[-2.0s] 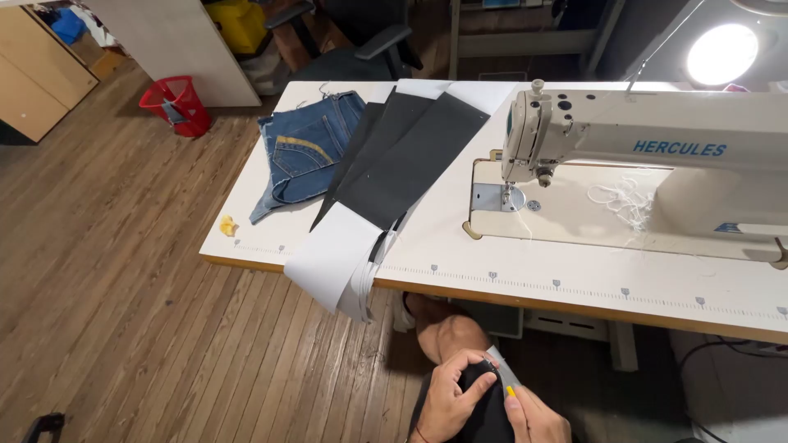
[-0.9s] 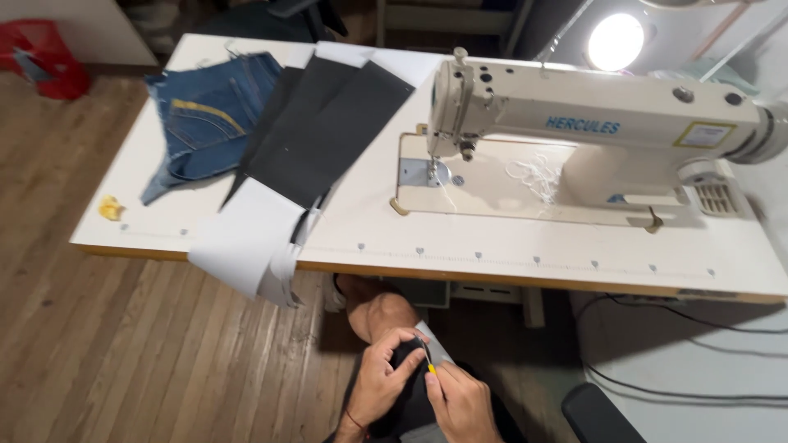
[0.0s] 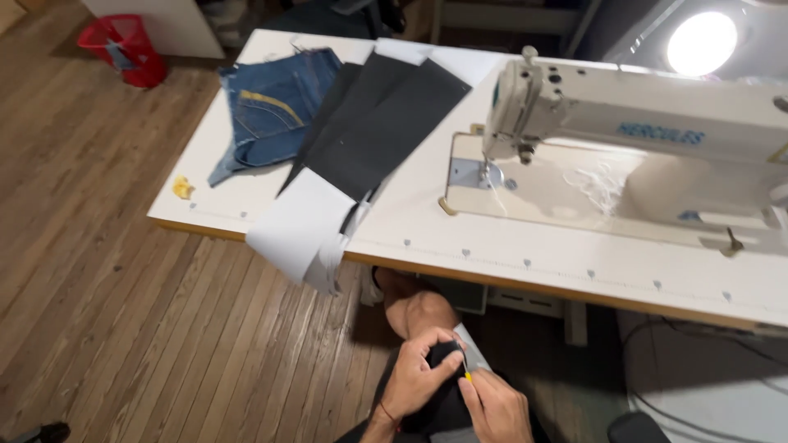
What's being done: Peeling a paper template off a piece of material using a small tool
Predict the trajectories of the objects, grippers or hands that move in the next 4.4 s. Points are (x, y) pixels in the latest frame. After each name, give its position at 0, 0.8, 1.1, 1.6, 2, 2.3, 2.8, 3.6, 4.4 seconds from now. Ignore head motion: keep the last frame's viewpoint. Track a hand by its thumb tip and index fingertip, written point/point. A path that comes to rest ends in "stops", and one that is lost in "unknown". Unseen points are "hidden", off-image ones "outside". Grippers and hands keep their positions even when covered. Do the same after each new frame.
right hand: (465, 382)/(476, 398) (475, 377)/(488, 400) (474, 378)/(484, 401) (470, 379)/(486, 403) (477, 381)/(492, 405) (475, 379)/(489, 402) (464, 379)/(479, 402) (461, 376)/(472, 397) (475, 377)/(490, 403)

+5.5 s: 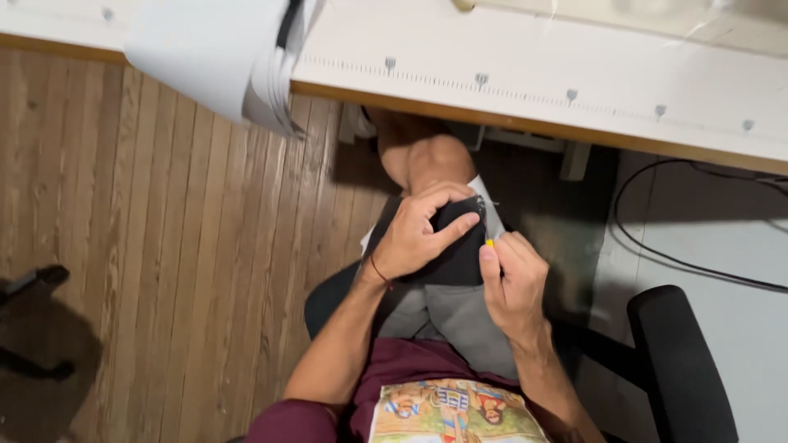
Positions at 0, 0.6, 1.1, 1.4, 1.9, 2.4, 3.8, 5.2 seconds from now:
yellow-handled seam ripper: (489, 242) (490, 241) (493, 227) (549, 216) (532, 198) (504, 260) (489, 254) (552, 218)
black material strip with stitched white backing: (461, 236) (464, 242) (464, 241) (467, 241) (460, 252) (465, 252) (465, 244) (468, 249)
left hand: (476, 218)/(475, 204) (476, 217)/(480, 209) (480, 216)/(482, 210) (484, 221)/(482, 211) (489, 235)/(482, 233) (489, 232)/(479, 228) stops
right hand: (489, 243)/(499, 275) (496, 239)/(493, 276) (501, 231)/(486, 261) (487, 229)/(527, 245) (488, 230)/(521, 231) (496, 266)/(508, 287) (482, 260)/(491, 278) (498, 232)/(532, 245)

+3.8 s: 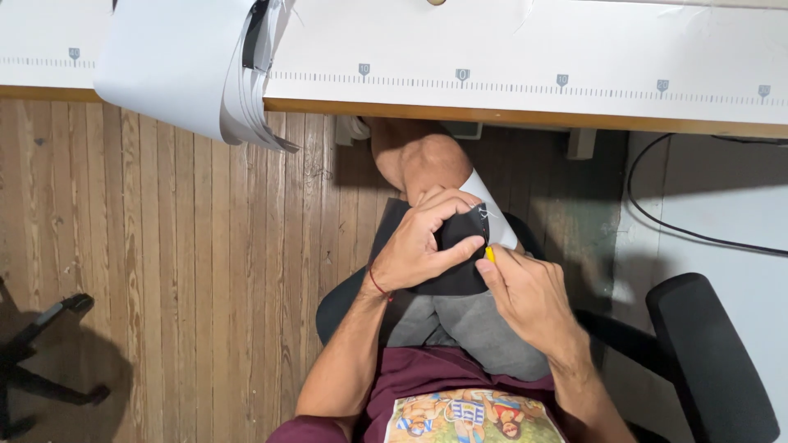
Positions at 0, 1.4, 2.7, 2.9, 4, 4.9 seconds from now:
yellow-handled seam ripper: (489, 252) (551, 210) (500, 251) (500, 255) (487, 237) (557, 210)
right hand: (482, 260)/(494, 277) (496, 229)/(532, 240) (497, 254)/(502, 276) (497, 257)/(505, 277) (484, 239)/(496, 266) (492, 229)/(536, 233)

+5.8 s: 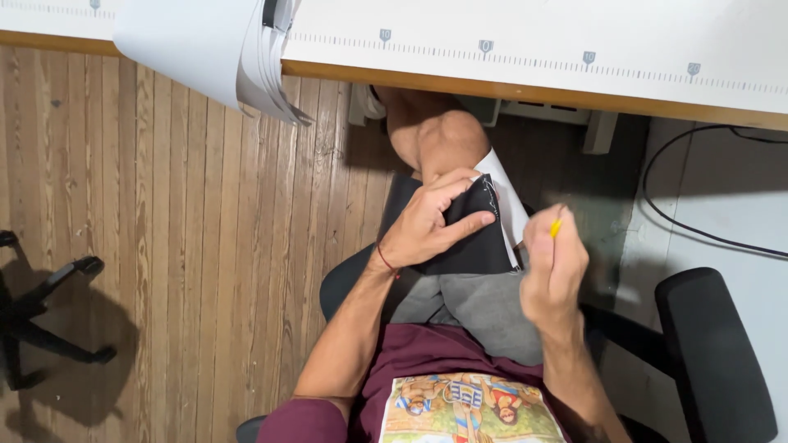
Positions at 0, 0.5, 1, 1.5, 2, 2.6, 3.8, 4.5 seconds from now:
yellow-handled seam ripper: (555, 226) (506, 245) (507, 245) (501, 233) (517, 220) (509, 215) (501, 228) (505, 223)
left hand: (489, 216)/(486, 201) (487, 211)/(482, 203) (486, 212)/(480, 205) (483, 204)/(482, 198) (494, 193)/(499, 178) (493, 191)/(491, 178) (488, 204)/(493, 178) (492, 206)/(487, 192)
right hand: (540, 230)/(532, 224) (502, 245)/(517, 282) (502, 243)/(514, 276) (496, 238)/(501, 257) (516, 224)/(505, 251) (505, 218)/(511, 243) (496, 230)/(506, 254) (501, 227)/(508, 252)

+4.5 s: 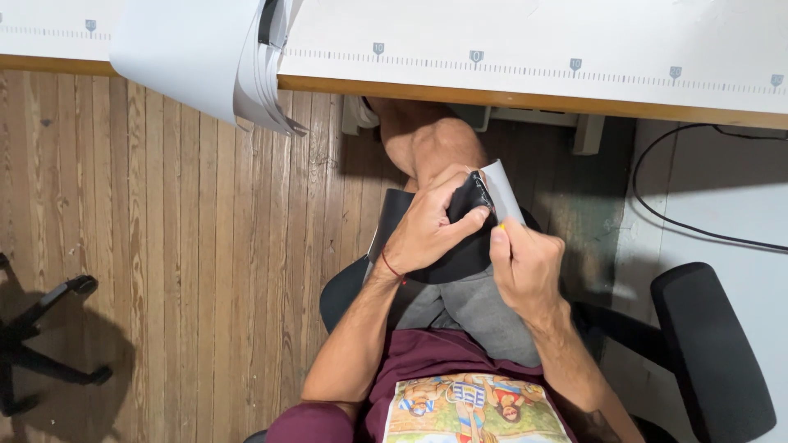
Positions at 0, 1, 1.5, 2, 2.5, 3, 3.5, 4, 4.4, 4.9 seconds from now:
yellow-handled seam ripper: (501, 225) (539, 214) (557, 187) (560, 205) (556, 187) (500, 250) (502, 249) (499, 238) (495, 223) (547, 213)
left hand: (488, 209)/(482, 196) (487, 214)/(479, 200) (484, 224)/(471, 219) (490, 234)/(479, 211) (484, 231)/(491, 207) (489, 227)/(479, 209) (491, 224)/(476, 211) (488, 221)/(491, 193) (491, 217)/(492, 189) (492, 234)/(463, 232)
right hand: (497, 229)/(505, 254) (527, 212)/(514, 228) (493, 214)/(534, 210) (484, 226)/(538, 226) (492, 218)/(537, 209) (491, 251)/(511, 281) (497, 248)/(513, 281) (490, 244)/(505, 258) (485, 225)/(502, 254) (491, 228)/(504, 216)

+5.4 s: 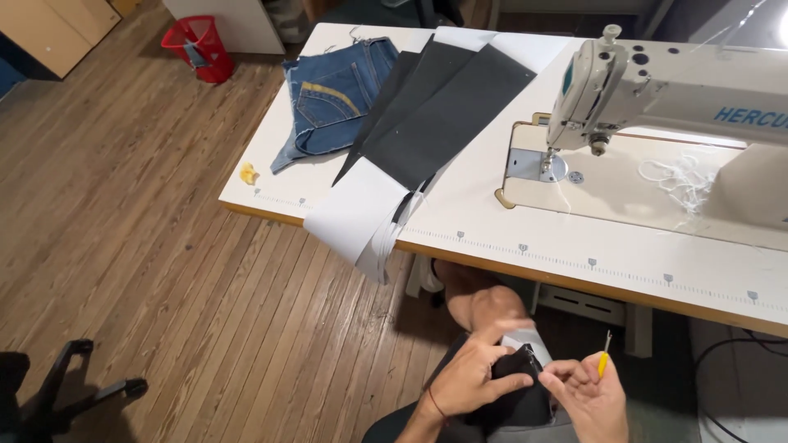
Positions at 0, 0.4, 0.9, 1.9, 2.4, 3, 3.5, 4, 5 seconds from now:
yellow-handled seam ripper: (605, 357) (599, 373) (586, 384) (596, 347) (578, 422) (599, 368) (554, 404) (561, 408) (550, 404)
left hand: (534, 380)/(523, 370) (554, 410)/(505, 379) (536, 378)/(480, 380) (541, 378)/(516, 302) (543, 371)/(521, 337) (530, 382)/(524, 370) (542, 380)/(526, 345) (544, 377)/(524, 360) (542, 382)/(530, 361)
right hand: (549, 375)/(586, 380) (537, 369)/(563, 380) (539, 376)/(574, 401) (543, 379)/(583, 372) (540, 411)/(571, 438) (544, 381)/(585, 390) (550, 403)/outside (554, 403)/(577, 442) (547, 406)/(566, 439)

